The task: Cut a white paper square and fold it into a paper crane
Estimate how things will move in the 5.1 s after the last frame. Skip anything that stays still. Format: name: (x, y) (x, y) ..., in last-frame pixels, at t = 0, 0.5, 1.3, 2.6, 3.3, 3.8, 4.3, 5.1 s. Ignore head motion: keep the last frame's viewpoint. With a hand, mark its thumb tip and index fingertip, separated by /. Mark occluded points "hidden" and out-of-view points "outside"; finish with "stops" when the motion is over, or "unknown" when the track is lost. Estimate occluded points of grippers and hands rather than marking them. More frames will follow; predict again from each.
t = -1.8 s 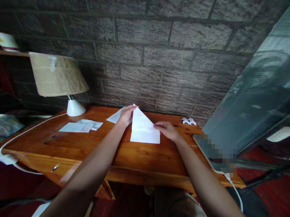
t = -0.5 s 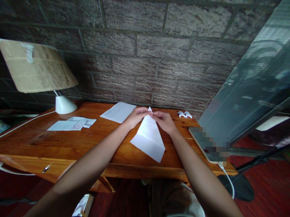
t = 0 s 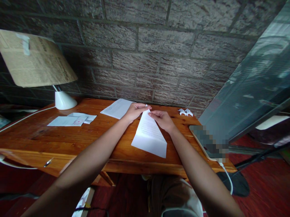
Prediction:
folded white paper sheet: (149, 135) (134, 120) (141, 121) (141, 122) (142, 122) (148, 126) (149, 133) (148, 133)
left hand: (151, 107)/(151, 107) (131, 96)/(130, 96) (145, 109)/(144, 104) (142, 102)/(140, 100) (138, 99)/(136, 97) (146, 102)/(145, 101) (149, 104)/(148, 102) (149, 103)/(147, 102)
right hand: (149, 114)/(146, 115) (145, 124)/(145, 126) (148, 118)/(148, 121) (149, 118)/(149, 122) (150, 119)/(150, 122) (150, 116)/(148, 113) (149, 118)/(148, 121) (149, 118)/(148, 121)

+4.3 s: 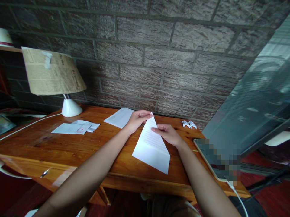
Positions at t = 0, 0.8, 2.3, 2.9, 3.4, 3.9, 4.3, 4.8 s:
folded white paper sheet: (152, 145) (151, 146) (155, 125) (155, 125) (154, 123) (153, 116) stops
left hand: (153, 115)/(151, 113) (153, 115)/(151, 113) (149, 118)/(148, 116) (149, 119)/(149, 117) (148, 119)/(147, 116) (146, 115)/(146, 114) stops
right hand: (153, 130)/(151, 132) (152, 130)/(151, 133) (158, 125)/(157, 123) (159, 125)/(157, 123) (159, 123)/(158, 121) (163, 119)/(162, 120) (163, 119)/(162, 119) (166, 118)/(165, 119)

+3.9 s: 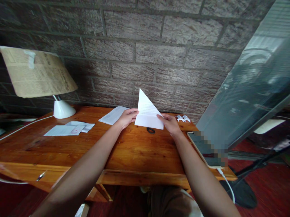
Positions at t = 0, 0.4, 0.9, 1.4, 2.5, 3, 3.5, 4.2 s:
folded white paper sheet: (147, 113) (147, 113) (148, 113) (148, 114) (150, 112) (149, 114) (150, 131) (148, 115)
left hand: (141, 112)/(140, 110) (141, 112)/(140, 111) (141, 111)/(140, 111) (142, 112)/(142, 110) (141, 109)/(143, 109) (143, 112)/(144, 111) (150, 117)/(152, 115) (141, 110)/(139, 109)
right hand: (157, 115)/(156, 116) (157, 115)/(156, 115) (159, 114)/(159, 114) (160, 113)/(159, 114) (161, 112)/(161, 110) (161, 112)/(162, 111) (154, 120)/(153, 118) (157, 115)/(156, 112)

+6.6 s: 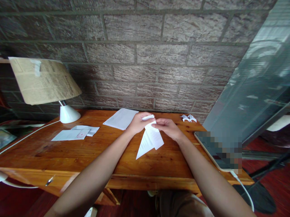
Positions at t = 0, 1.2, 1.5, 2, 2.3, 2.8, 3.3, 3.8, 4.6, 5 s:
folded white paper sheet: (150, 136) (148, 131) (150, 131) (149, 130) (149, 126) (147, 124) (146, 122) (144, 125) (150, 139) (149, 139)
left hand: (155, 119)/(155, 118) (147, 110)/(146, 112) (149, 114)/(147, 114) (149, 115)/(147, 112) (153, 117)/(152, 116) (152, 118)/(150, 116) (151, 116)/(149, 115) (146, 112)/(144, 111) (156, 121)/(155, 119) (156, 121)/(155, 121)
right hand: (153, 126)/(151, 124) (152, 124)/(151, 126) (153, 124)/(154, 126) (153, 127)/(152, 129) (154, 125)/(154, 126) (156, 121)/(153, 126) (154, 124)/(153, 125) (152, 125)/(152, 126) stops

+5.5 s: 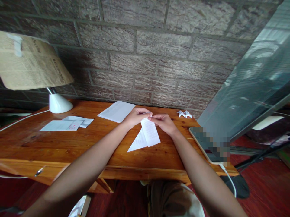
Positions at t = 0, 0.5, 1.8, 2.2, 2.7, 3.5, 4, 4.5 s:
folded white paper sheet: (146, 134) (138, 121) (147, 121) (145, 118) (146, 114) (146, 132) (147, 131) (149, 132)
left hand: (153, 114)/(153, 114) (137, 101)/(134, 101) (151, 112)/(151, 112) (148, 108)/(148, 109) (148, 112)/(148, 111) (148, 112)/(148, 109) (149, 112)/(149, 114) (145, 108)/(148, 112)

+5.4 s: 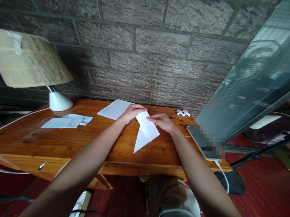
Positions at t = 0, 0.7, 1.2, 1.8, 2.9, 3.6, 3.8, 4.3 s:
folded white paper sheet: (146, 130) (140, 115) (145, 128) (146, 125) (146, 111) (144, 112) (145, 117) (146, 126)
left hand: (147, 110)/(147, 110) (134, 99)/(133, 101) (138, 100)/(137, 105) (147, 111)/(145, 111) (146, 109)/(143, 108) (144, 109)/(143, 107) (147, 114)/(146, 111) (148, 113)/(145, 111)
right hand: (147, 118)/(146, 121) (155, 109)/(154, 112) (148, 120)/(147, 121) (149, 117)/(147, 119) (155, 108)/(152, 113) (153, 114)/(153, 113) (153, 114)/(152, 113) (149, 118)/(148, 119)

